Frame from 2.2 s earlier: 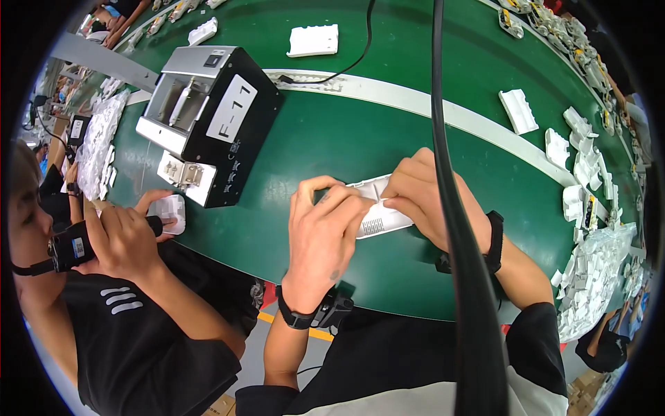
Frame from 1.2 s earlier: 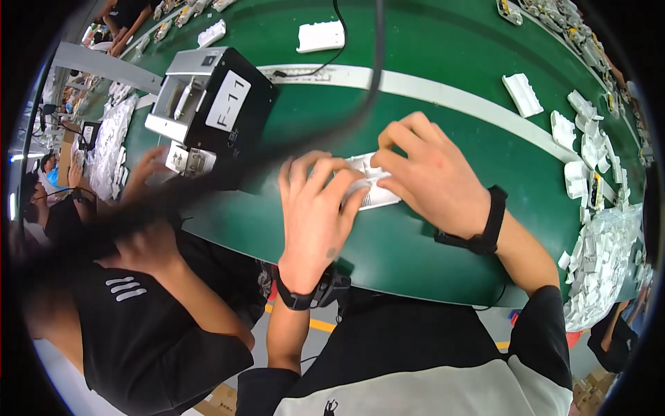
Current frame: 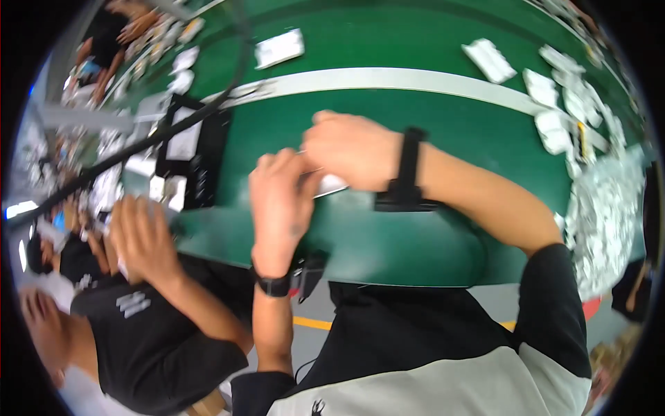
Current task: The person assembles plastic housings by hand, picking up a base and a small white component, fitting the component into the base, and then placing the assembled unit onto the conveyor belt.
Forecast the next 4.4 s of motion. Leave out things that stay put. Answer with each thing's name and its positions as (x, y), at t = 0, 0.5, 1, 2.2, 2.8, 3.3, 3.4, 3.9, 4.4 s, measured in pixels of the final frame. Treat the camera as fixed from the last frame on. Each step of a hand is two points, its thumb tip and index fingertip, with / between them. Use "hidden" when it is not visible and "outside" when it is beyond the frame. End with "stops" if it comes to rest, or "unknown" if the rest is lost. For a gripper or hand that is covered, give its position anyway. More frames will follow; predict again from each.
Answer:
white plastic housing base: (320, 175) (399, 148) (418, 24) stops
white plastic housing base: (279, 48) (279, 48) hidden (304, 39) (311, 39) (351, 124) (356, 133) (358, 146) (379, 152)
white plastic housing base: (553, 131) (553, 131) (553, 131) (483, 66) (479, 40) stops
small white plastic component: hidden (569, 225) (569, 225) hidden hidden (538, 191) (531, 187) (508, 158) (427, 133)
left hand: (313, 179)/(309, 173) (331, 145)/(327, 143) (327, 37)/(329, 19) (311, 57)/(306, 38) (306, 56)/(304, 48) (351, 154)/(348, 144) (353, 154)/(348, 143) (350, 147)/(349, 141) (364, 157)/(365, 152)
right hand: (326, 173)/(321, 168) (461, 160)/(468, 142) (552, 191)/(560, 179) (487, 83)/(493, 81) (541, 135)/(544, 122) (538, 204)/(536, 194) (533, 200)/(526, 188) (511, 171)/(510, 161) (437, 130)/(434, 124)

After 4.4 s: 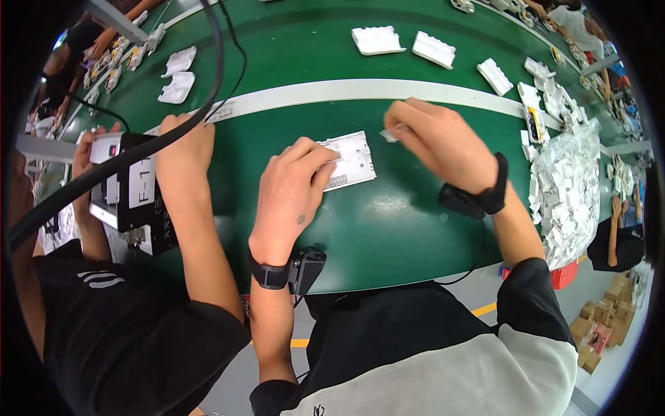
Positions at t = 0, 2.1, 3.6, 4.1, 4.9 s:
white plastic housing base: (343, 161) (327, 157) (325, 158) (316, 161) (324, 164)
small white plastic component: (390, 135) (327, 149) (306, 154) (304, 158) (310, 161)
left hand: (330, 166)/(330, 161) (329, 166)/(326, 166) (342, 154)/(334, 155) (337, 159)/(329, 161) (345, 158)/(342, 158)
right hand: (398, 133)/(395, 128) (359, 156)/(354, 149) (360, 152)/(356, 146) (354, 157)/(350, 150) (358, 158)/(360, 152)

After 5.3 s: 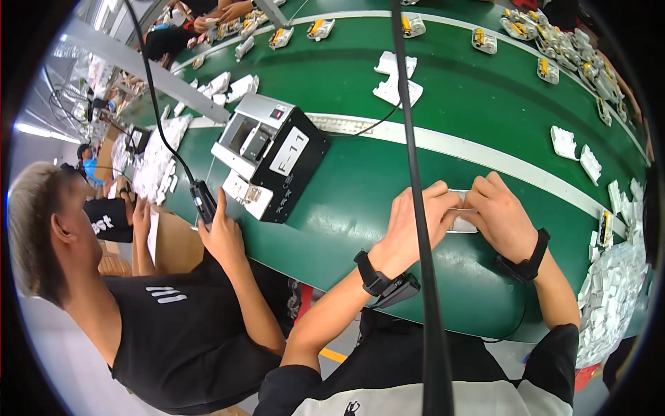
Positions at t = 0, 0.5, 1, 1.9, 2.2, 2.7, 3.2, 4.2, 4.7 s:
white plastic housing base: (460, 212) (470, 208) (487, 213) (497, 241) (516, 219) (586, 187) stops
white plastic housing base: (398, 92) (398, 92) (398, 92) (398, 92) (398, 92) (420, 98) (444, 107) (475, 223) (472, 223)
small white plastic component: hidden hidden hidden hidden hidden hidden (588, 235) (476, 213) (466, 210)
left hand: (456, 210)/(453, 209) (447, 214)/(446, 212) (457, 208)/(453, 208) (462, 209)/(462, 207) (458, 185)/(459, 174) (448, 88)/(427, 81) (439, 122)/(436, 117) (462, 214)/(462, 209) (457, 216)/(455, 210)
right hand: (467, 216)/(471, 210) (461, 217)/(464, 211) (468, 209)/(470, 206) (470, 219)/(477, 210) (489, 185)/(496, 184) (566, 197)/(569, 185) (585, 247)/(590, 242) (484, 215)/(485, 210) (476, 213)/(475, 210)

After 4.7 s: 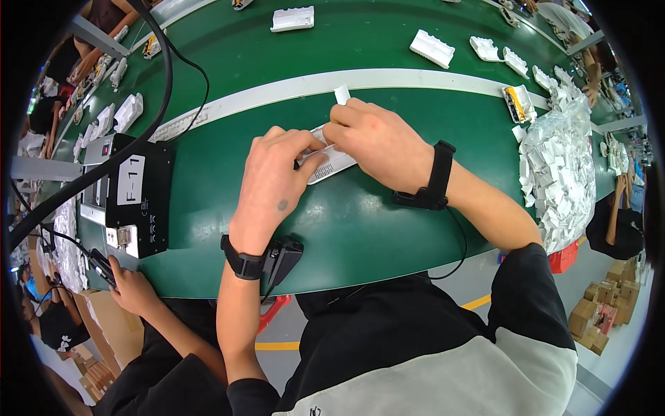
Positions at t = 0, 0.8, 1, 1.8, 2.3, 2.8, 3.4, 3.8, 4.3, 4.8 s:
white plastic housing base: (327, 155) (333, 155) (331, 151) (312, 84) (385, 45) stops
white plastic housing base: (292, 19) (292, 19) (292, 19) (292, 19) (331, 18) (338, 19) (284, 171) (280, 169) (299, 174) (302, 170)
small white plastic component: (342, 95) (342, 95) (342, 95) (342, 95) (342, 95) (342, 95) (340, 104) (326, 109) (361, 121) hidden
left hand: (320, 157)/(314, 152) (324, 152)/(315, 151) (323, 146)/(314, 145) (302, 137)/(299, 114) (251, 207)/(239, 180) (279, 203)/(273, 184) (284, 178)/(282, 169) (281, 176)/(281, 174) (304, 175)/(301, 171) (297, 178)/(298, 174)
right hand: (340, 145)/(337, 141) (346, 141)/(332, 145) (336, 140)/(330, 137) (328, 84)/(336, 77) (337, 29)/(337, 24) (350, 33)/(351, 27) (339, 118)/(345, 106) (331, 114)/(339, 111) (365, 116)/(353, 110) (357, 126)/(360, 124)

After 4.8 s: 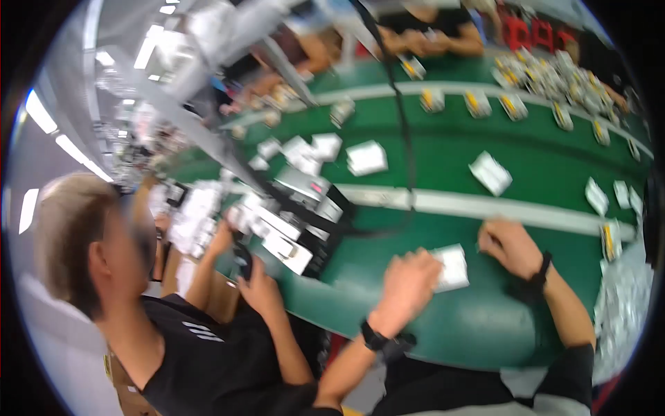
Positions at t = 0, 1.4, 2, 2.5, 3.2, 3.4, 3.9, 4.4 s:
white plastic housing base: (446, 268) (454, 263) (456, 266) (466, 266) (475, 291) (486, 282) (487, 198) (510, 173)
white plastic housing base: (367, 158) (367, 158) (367, 158) (367, 158) (367, 158) (367, 158) (367, 158) (448, 158)
left hand: (432, 272)/(433, 270) (444, 268)/(443, 266) (446, 268)/(445, 265) (451, 263)/(449, 259) (453, 272)/(447, 267) (460, 260)/(456, 256) (457, 186)/(451, 182) (427, 163)/(429, 148)
right hand: (484, 246)/(487, 244) (457, 265)/(458, 260) (459, 266)/(461, 259) (463, 264)/(467, 258) (457, 264)/(460, 259) (461, 254)/(465, 252) (490, 305)/(490, 289) (490, 271)/(492, 260)

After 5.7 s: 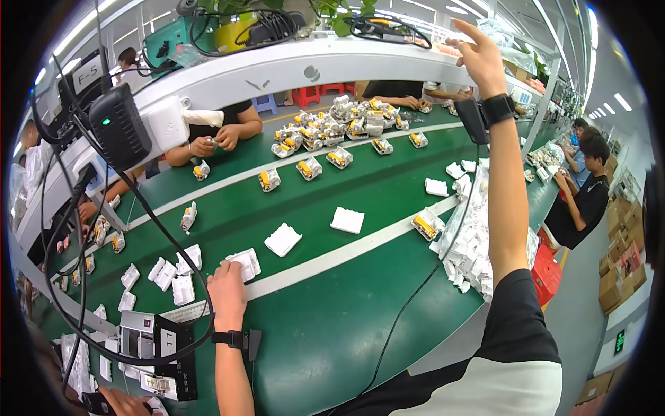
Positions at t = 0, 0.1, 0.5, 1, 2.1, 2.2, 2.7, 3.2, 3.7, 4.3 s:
white plastic housing base: (242, 266) (242, 265) (277, 304) (282, 313) (297, 324) (295, 325) (316, 307) (323, 309) (322, 311) (330, 313)
small white plastic component: hidden hidden hidden (436, 246) (353, 303) (349, 304) (348, 293) (332, 306) (330, 308) hidden
left hand: (235, 271)/(237, 269) (236, 272)/(237, 269) (270, 305)/(268, 304) (285, 319)/(281, 318) (298, 308)/(300, 295) (298, 308)/(302, 296) (308, 318)/(309, 311) (324, 311)/(320, 310) stops
right hand: (450, 38)/(447, 26) (468, 49)/(465, 35) (434, 233)/(432, 223) (439, 246)/(438, 238) (356, 297)/(354, 294) (356, 299)/(354, 295) (352, 290)/(352, 287) (338, 303)/(339, 300) (338, 307)/(340, 303) (333, 313)/(332, 308)

